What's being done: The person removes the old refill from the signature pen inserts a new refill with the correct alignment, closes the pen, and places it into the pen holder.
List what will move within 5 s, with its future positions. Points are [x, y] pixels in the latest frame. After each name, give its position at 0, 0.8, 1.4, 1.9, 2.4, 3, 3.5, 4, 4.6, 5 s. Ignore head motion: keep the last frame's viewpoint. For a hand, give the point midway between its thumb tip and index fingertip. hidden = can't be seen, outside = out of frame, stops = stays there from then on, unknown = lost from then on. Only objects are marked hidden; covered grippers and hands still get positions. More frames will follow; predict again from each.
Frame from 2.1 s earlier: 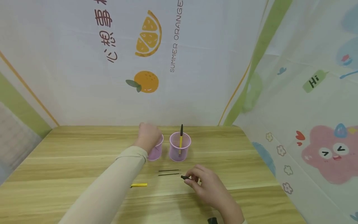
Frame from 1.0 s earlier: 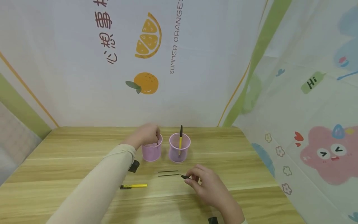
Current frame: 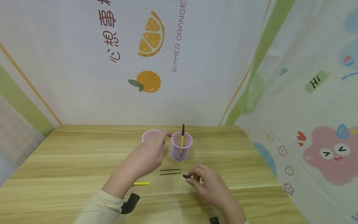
black pen grip and tip section: [188, 177] [186, 179] [183, 183] [183, 185] [179, 187] stops
thin black pen refill: [158, 141] [162, 170] [167, 184] [168, 185] [169, 188] [168, 190] [169, 187] [169, 185] stops
left hand: [163, 141] [150, 177] [153, 188] [155, 188] [162, 188] [162, 191] [170, 181] [164, 178] [133, 180] [134, 188]
right hand: [184, 181] [182, 183] [179, 186] [178, 188] [174, 191] [173, 192] [170, 192] [174, 190] stops

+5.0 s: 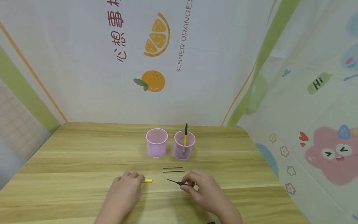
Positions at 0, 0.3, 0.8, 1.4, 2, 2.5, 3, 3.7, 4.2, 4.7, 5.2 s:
black pen grip and tip section: [183, 184] [185, 184] [184, 184] [184, 185] [179, 189] [176, 189] [182, 184] [183, 183] [183, 182] [177, 181] [178, 184]
yellow pen barrel: [147, 181] [146, 194] [154, 189] [160, 185] [148, 181] [143, 180] [154, 177] [156, 178] [155, 182] [160, 184] [162, 184]
thin black pen refill: [172, 180] [174, 181] [174, 181] [174, 182] [169, 185] [166, 185] [173, 181] [173, 179] [171, 182] hidden hidden
left hand: [138, 184] [138, 195] [146, 191] [153, 183] [154, 183] [149, 185] [152, 181] [152, 180] [154, 185] [162, 188] [164, 188]
right hand: [179, 188] [180, 188] [180, 188] [179, 189] [175, 192] [172, 192] [178, 188] [179, 187] [177, 185] [177, 182] [179, 185]

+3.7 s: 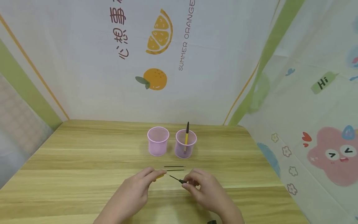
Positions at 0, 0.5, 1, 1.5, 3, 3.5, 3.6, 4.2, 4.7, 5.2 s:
black pen grip and tip section: [184, 182] [184, 181] [179, 180] [179, 183] [180, 188] [180, 190] stops
yellow pen barrel: [159, 177] [160, 182] [166, 185] [167, 186] [168, 190] stops
left hand: [154, 178] [156, 183] [164, 186] [165, 187] [167, 191] stops

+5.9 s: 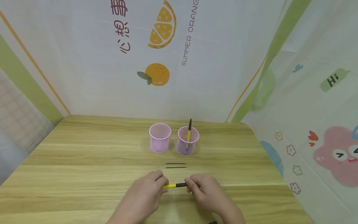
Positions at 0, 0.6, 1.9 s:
black pen grip and tip section: [182, 185] [180, 181] [192, 155]
yellow pen barrel: [168, 186] [166, 182] [176, 164]
left hand: [164, 189] [161, 184] [163, 177]
right hand: [184, 187] [183, 185] [195, 155]

